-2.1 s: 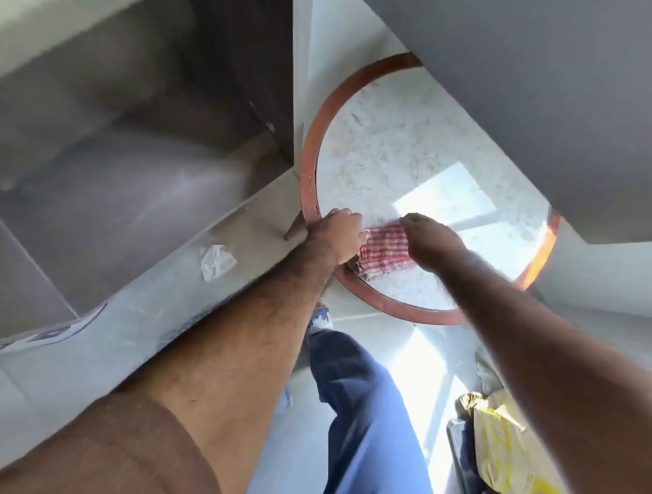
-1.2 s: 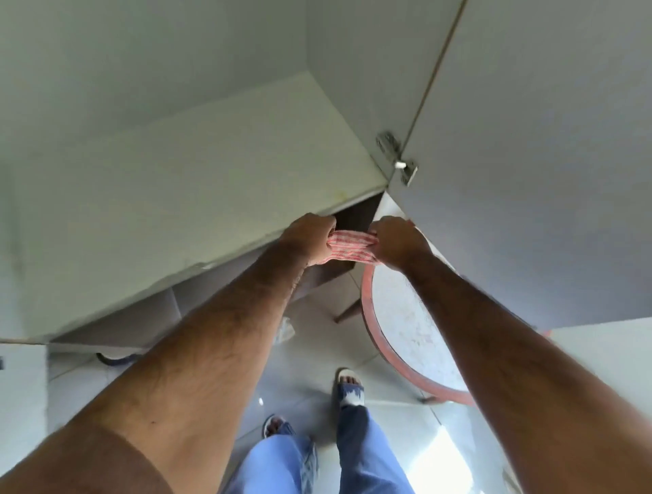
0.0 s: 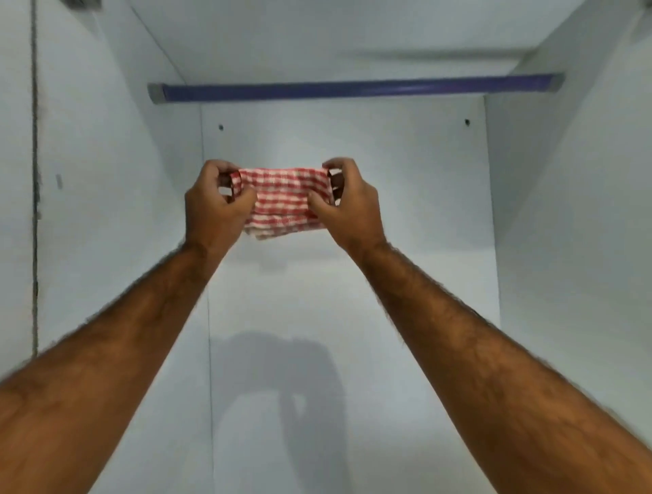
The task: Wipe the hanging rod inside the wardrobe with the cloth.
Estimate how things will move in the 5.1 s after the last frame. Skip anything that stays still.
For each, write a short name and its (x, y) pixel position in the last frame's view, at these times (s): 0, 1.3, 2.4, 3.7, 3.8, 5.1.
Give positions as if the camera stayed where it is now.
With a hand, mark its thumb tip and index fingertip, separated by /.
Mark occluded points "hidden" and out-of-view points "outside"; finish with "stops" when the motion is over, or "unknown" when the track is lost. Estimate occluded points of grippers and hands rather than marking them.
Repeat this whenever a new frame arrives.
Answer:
red and white checkered cloth: (282, 201) (258, 89) (397, 87) (394, 86) (394, 87) (228, 96)
left hand: (249, 189)/(237, 173) (196, 83)/(189, 93) (291, 62)/(282, 66) (324, 68)/(309, 92) (279, 52)/(271, 68) (213, 80)/(207, 85)
right hand: (312, 194)/(327, 170) (249, 82)/(265, 83) (410, 75)/(413, 82) (405, 79)/(407, 82) (407, 79)/(408, 82) (228, 97)/(226, 74)

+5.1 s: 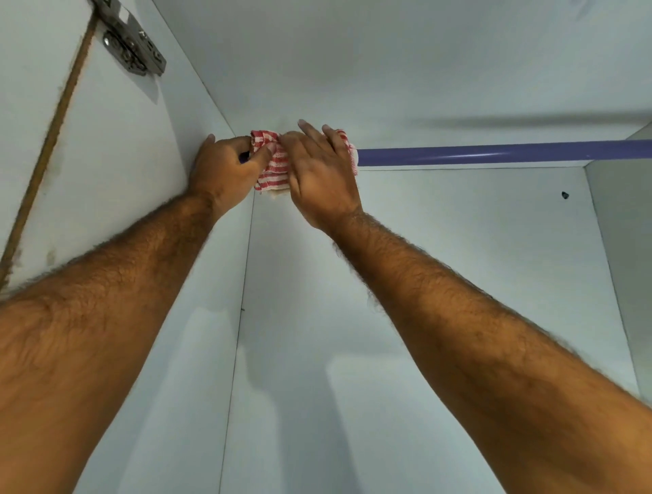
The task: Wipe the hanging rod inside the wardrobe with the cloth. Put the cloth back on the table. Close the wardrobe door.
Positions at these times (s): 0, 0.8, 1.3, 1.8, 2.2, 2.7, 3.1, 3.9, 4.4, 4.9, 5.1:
red and white checkered cloth: (285, 161) (379, 437) hidden hidden hidden hidden hidden hidden hidden hidden hidden
left hand: (271, 144)/(264, 151) (339, 376)/(336, 372) outside unknown
right hand: (285, 161)/(286, 138) (423, 397)/(421, 403) outside unknown

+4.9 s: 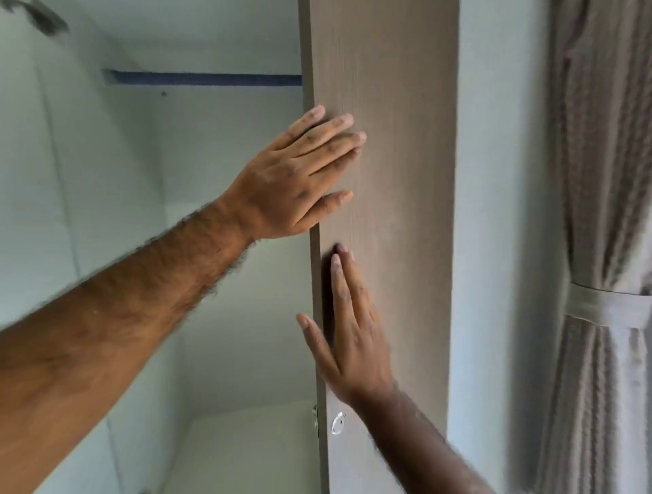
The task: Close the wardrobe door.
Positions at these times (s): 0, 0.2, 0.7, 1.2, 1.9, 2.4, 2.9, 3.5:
wood-grain wardrobe door with lock: (387, 244) (375, 240) (372, 249) (365, 245) (267, 233) stops
wood-grain wardrobe door without lock: (36, 244) (36, 244) (36, 244) (36, 244) (36, 244) outside (148, 252) (167, 264)
left hand: (349, 182)/(353, 132) (305, 201)/(310, 154) (293, 205)/(297, 166) (278, 202)/(274, 164) outside outside (204, 223)/(195, 185) (253, 223)/(240, 190)
right hand: (306, 308)/(340, 259) (266, 303)/(294, 261) (266, 287)/(282, 251) (264, 285)/(284, 249) unknown

